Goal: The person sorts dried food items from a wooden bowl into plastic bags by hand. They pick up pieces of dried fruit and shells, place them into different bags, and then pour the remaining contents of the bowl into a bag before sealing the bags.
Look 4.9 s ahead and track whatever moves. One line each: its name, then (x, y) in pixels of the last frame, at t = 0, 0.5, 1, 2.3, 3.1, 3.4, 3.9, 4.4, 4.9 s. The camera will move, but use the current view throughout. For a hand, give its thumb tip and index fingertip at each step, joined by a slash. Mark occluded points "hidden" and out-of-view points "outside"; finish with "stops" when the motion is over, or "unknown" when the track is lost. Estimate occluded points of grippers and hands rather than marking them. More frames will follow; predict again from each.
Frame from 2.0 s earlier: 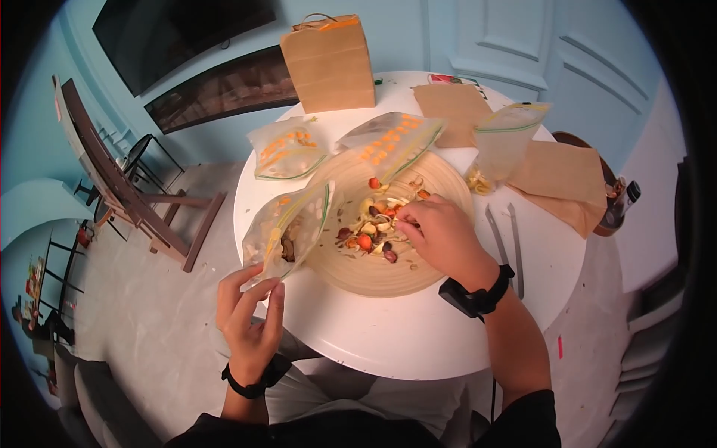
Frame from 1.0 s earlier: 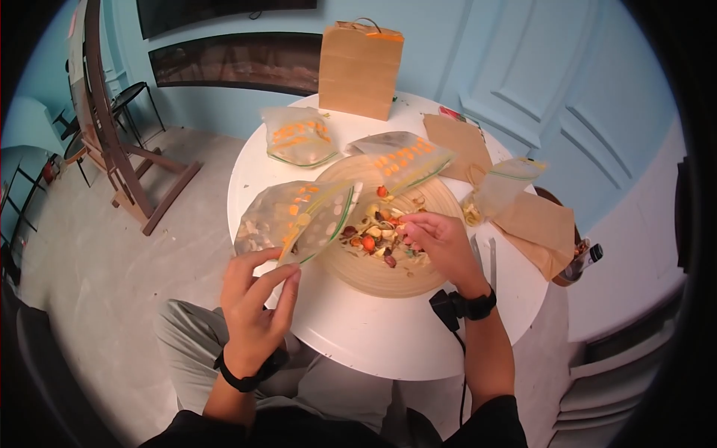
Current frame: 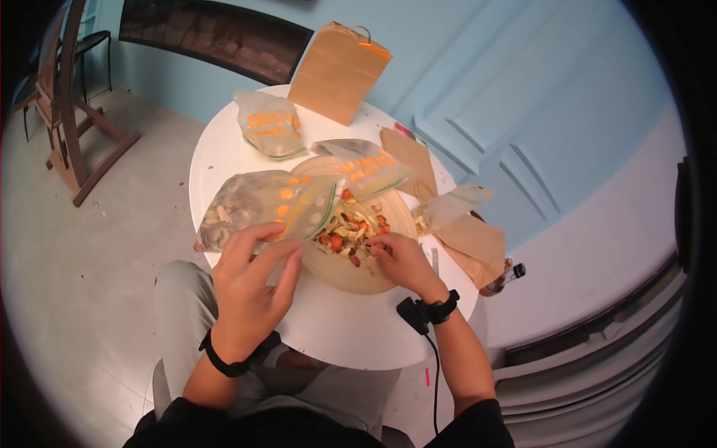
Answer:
right hand: (373, 251)/(373, 245) (371, 271)/(370, 266) (367, 266)/(368, 266) (342, 254)/(342, 250) (349, 240)/(353, 228) (372, 233)/(375, 231) (376, 237)/(380, 229) (366, 239)/(365, 236) (363, 243)/(359, 231)

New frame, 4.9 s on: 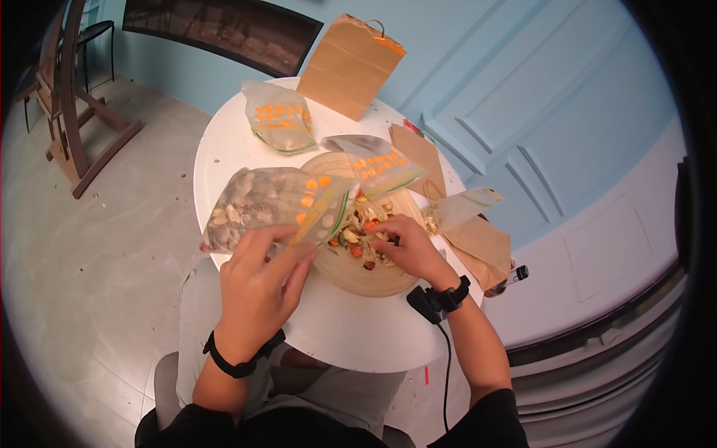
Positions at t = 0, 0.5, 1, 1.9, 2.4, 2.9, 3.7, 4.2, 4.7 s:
right hand: (375, 244)/(371, 231) (365, 246)/(367, 243) (383, 223)/(375, 230) (356, 233)/(355, 215) (398, 219)/(395, 209) (360, 241)/(359, 230) (348, 236)/(350, 237) (360, 230)/(363, 229) (353, 236)/(357, 234)

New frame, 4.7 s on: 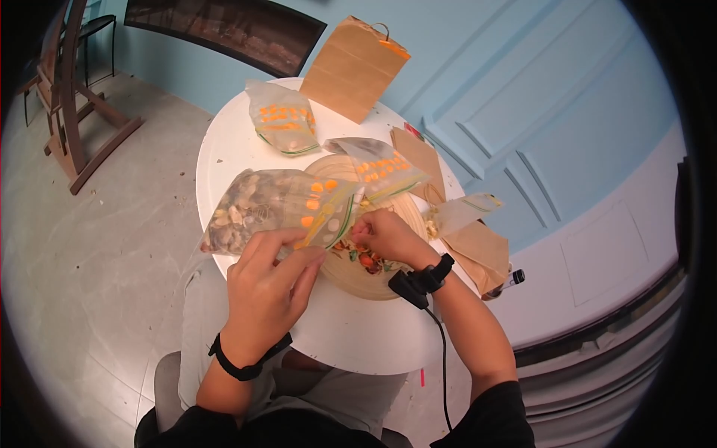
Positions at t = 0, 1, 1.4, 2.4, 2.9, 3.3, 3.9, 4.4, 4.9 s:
brown dried fruit strip: hidden hidden hidden hidden hidden hidden hidden (354, 250) (351, 211)
right hand: (355, 239)/(359, 237) (362, 204)/(360, 203) (345, 242)/(346, 236) (379, 236)/(377, 234) (365, 198)/(359, 206) (360, 251)/(361, 251) (365, 210)/(361, 207) (356, 253)/(355, 252) (369, 211)/(361, 206)

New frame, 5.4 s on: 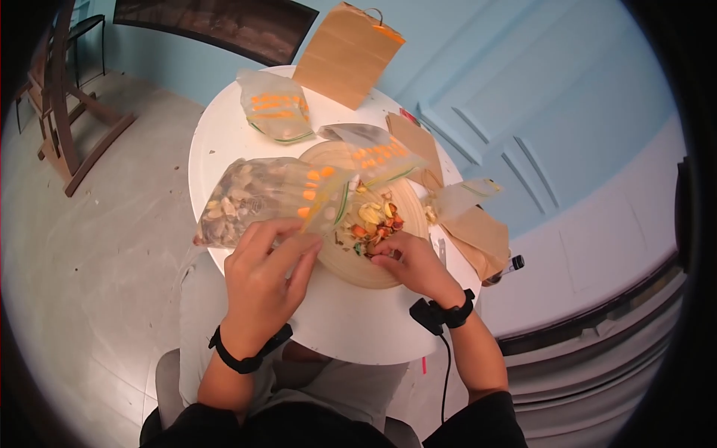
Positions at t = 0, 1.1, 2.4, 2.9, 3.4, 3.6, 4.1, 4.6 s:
right hand: (377, 259)/(376, 251) (399, 242)/(401, 231) (408, 227)/(396, 221) (372, 191)/(360, 187) (363, 244)/(360, 237) (357, 242)/(356, 236) (373, 199)/(368, 196) (399, 232)/(399, 226)

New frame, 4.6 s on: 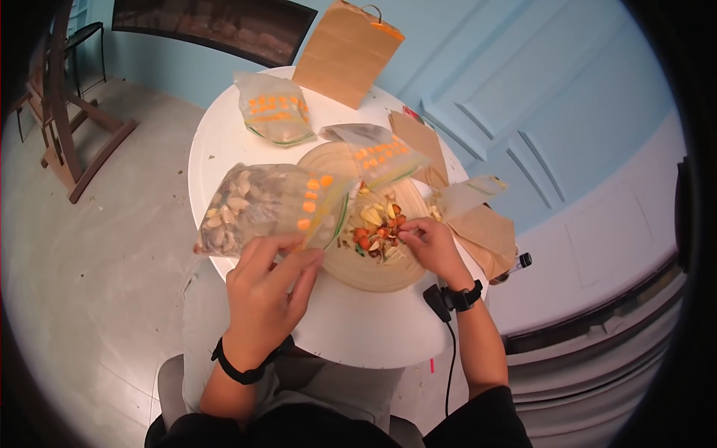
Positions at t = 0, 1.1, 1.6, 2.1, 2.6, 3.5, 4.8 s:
right hand: (403, 233)/(403, 228) (356, 209)/(347, 202) (365, 255)/(366, 249) (352, 223)/(348, 219) (372, 257)/(374, 244) (384, 224)/(377, 218) (398, 246)/(397, 235)

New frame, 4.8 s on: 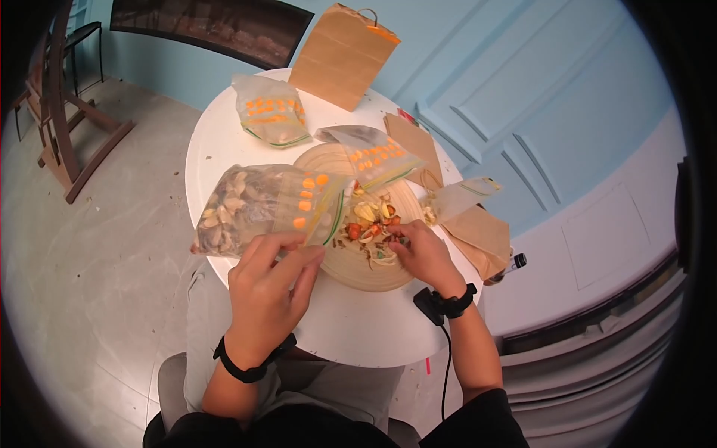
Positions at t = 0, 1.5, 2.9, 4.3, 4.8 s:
clear zip bag of shells and dark dried pieces: (270, 206) (268, 207) (272, 204) (392, 207) (451, 242)
left hand: (311, 262)/(314, 250) (310, 264)/(313, 252) (311, 259)/(315, 248) (307, 257)/(311, 249) (332, 275)/(344, 255)
right hand: (392, 246)/(392, 234) (380, 243)/(385, 239) (396, 229)/(393, 229) (404, 224)/(402, 211) (401, 230)/(401, 223)

